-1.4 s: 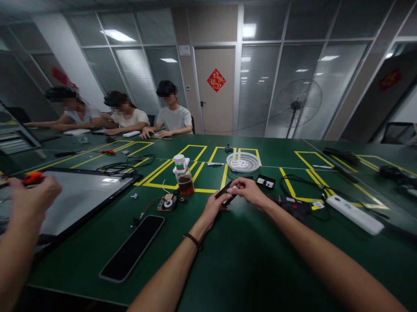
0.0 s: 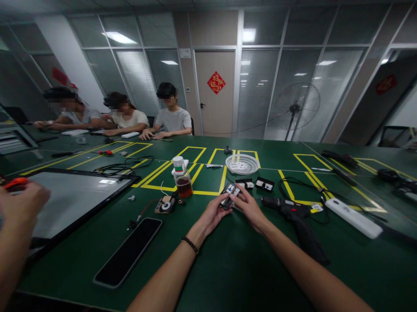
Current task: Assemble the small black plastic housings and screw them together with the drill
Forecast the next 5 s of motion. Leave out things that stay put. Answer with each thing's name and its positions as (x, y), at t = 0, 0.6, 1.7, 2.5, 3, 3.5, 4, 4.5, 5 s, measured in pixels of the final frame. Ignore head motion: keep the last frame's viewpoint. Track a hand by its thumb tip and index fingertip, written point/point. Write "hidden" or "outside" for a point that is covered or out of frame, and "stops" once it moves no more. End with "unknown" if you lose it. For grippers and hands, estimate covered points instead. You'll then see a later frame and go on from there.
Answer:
small black plastic housing with white parts: (229, 196) (233, 202) (236, 204) (228, 189) (228, 182) (225, 183) stops
small black plastic housing with white parts: (265, 185) (265, 185) (265, 185) (265, 185) (265, 185) (265, 185) (263, 182) (267, 183) (242, 206)
left hand: (227, 196)/(231, 195) (230, 197)/(236, 199) (236, 200)/(239, 204) (230, 188)/(227, 188) (231, 184)/(227, 182) (222, 191)/(216, 181) (215, 189)/(213, 184) (219, 190)/(216, 185) (237, 202)/(242, 200)
right hand: (235, 196)/(235, 185) (239, 200)/(240, 190) (241, 200)/(240, 193) (240, 202)/(243, 192) (237, 206)/(237, 203) (237, 208)/(237, 204) (264, 175)/(265, 170) (268, 185)/(269, 179) (247, 210)/(244, 200)

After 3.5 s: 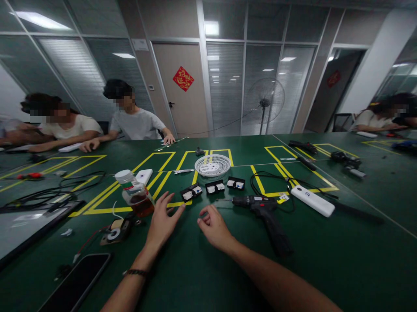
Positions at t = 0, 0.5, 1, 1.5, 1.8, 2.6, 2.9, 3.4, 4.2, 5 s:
small black plastic housing with white parts: (235, 184) (234, 182) (239, 182) (211, 213) (207, 218) (196, 209) (197, 207) (190, 204) stops
black cordless drill: (264, 208) (264, 208) (264, 208) (264, 208) (264, 208) (263, 209) (267, 209) (261, 182) (281, 194) (266, 212)
left hand: (183, 204)/(176, 192) (173, 203)/(173, 197) (176, 204)/(175, 198) (194, 217)/(204, 211) (195, 229)/(203, 220) (189, 214)/(195, 209) (192, 210)/(198, 204) (185, 206)/(190, 202) (188, 210)/(190, 207) (191, 213)/(188, 205)
right hand: (200, 220)/(201, 215) (227, 178)/(229, 172) (235, 186)/(236, 180) (203, 226)/(204, 212) (200, 233)/(200, 212) (262, 221)/(268, 215) (269, 221)/(273, 221) (267, 201)/(253, 200) (273, 208)/(263, 206) (256, 226)/(249, 216)

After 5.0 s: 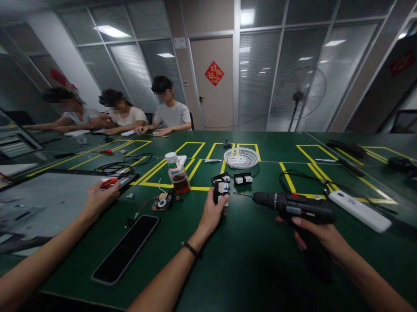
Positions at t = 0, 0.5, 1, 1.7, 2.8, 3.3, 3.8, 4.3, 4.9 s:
black cordless drill: (302, 209) (300, 209) (299, 211) stops
right hand: (296, 218)/(284, 209) (294, 218)/(283, 222) (292, 223)/(282, 225) (291, 221)/(285, 233) (290, 223)/(280, 231) (288, 224)/(278, 232) (288, 224)/(283, 237) (287, 224)/(283, 238) (291, 222)/(282, 230)

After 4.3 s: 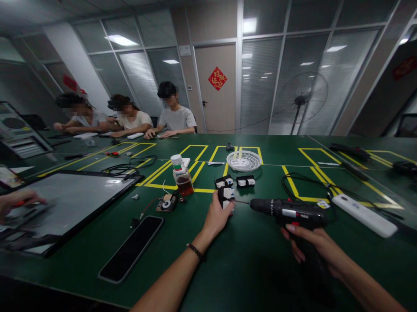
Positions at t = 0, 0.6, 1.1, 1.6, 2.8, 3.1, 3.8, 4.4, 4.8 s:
small black plastic housing with white parts: (226, 198) (226, 197) (227, 198) (233, 203) (229, 202) (222, 198) (220, 191) (227, 197) (229, 199)
black cordless drill: (298, 214) (299, 212) (305, 204) (302, 205) stops
left hand: (233, 201)/(225, 191) (232, 199)/(227, 192) (233, 200)/(228, 193) (226, 213)/(234, 191) (232, 212)/(226, 190) (229, 208)/(220, 190) (229, 200)/(225, 197) (235, 206)/(233, 200) (238, 209)/(234, 199)
right hand: (290, 225)/(286, 239) (294, 223)/(285, 232) (302, 210)/(292, 215) (300, 211)/(292, 215) (231, 204)/(230, 211) (235, 211)/(232, 208) (241, 213)/(236, 208) (242, 203)/(243, 195) (238, 203)/(237, 197)

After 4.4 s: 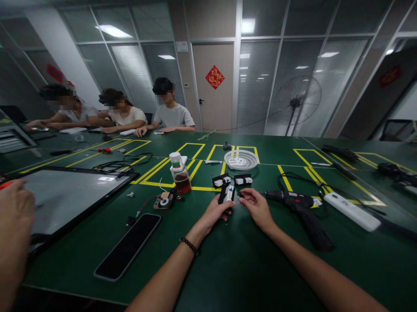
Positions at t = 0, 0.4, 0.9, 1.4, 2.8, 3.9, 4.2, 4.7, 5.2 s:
left hand: (234, 202)/(231, 197) (237, 206)/(233, 197) (237, 207)/(234, 197) (231, 198)/(234, 198) (221, 190)/(225, 191) (229, 196)/(231, 195) stops
right hand: (242, 200)/(242, 192) (238, 200)/(236, 194) (238, 201)/(235, 197) (237, 201)/(234, 199) (232, 219)/(230, 220) (238, 194)/(238, 193) (236, 198)/(235, 197) stops

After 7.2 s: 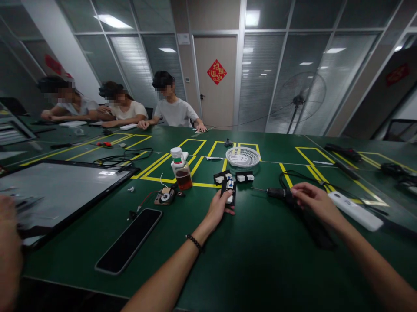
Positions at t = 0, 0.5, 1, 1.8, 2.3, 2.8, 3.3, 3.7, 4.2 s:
small black plastic housing with white parts: (229, 192) (255, 208) (262, 217) (269, 181) (266, 174) (263, 175) (264, 175) stops
small black plastic housing with white parts: (245, 177) (245, 177) (245, 177) (245, 177) (245, 177) (245, 177) (243, 176) (245, 176) (244, 202)
left hand: (231, 192)/(233, 192) (259, 211)/(256, 203) (261, 215)/(266, 213) (239, 188)/(241, 186) (240, 190)/(239, 187) (239, 190)/(239, 188) (234, 186)/(234, 185) (231, 183)/(231, 183) (239, 194)/(244, 199)
right hand: (296, 192)/(293, 190) (282, 219)/(276, 190) (271, 228)/(257, 207) (273, 190)/(267, 174) (273, 181)/(266, 170) (271, 182)/(263, 169) (250, 183)/(242, 168) (251, 179)/(245, 172) (256, 204)/(243, 194)

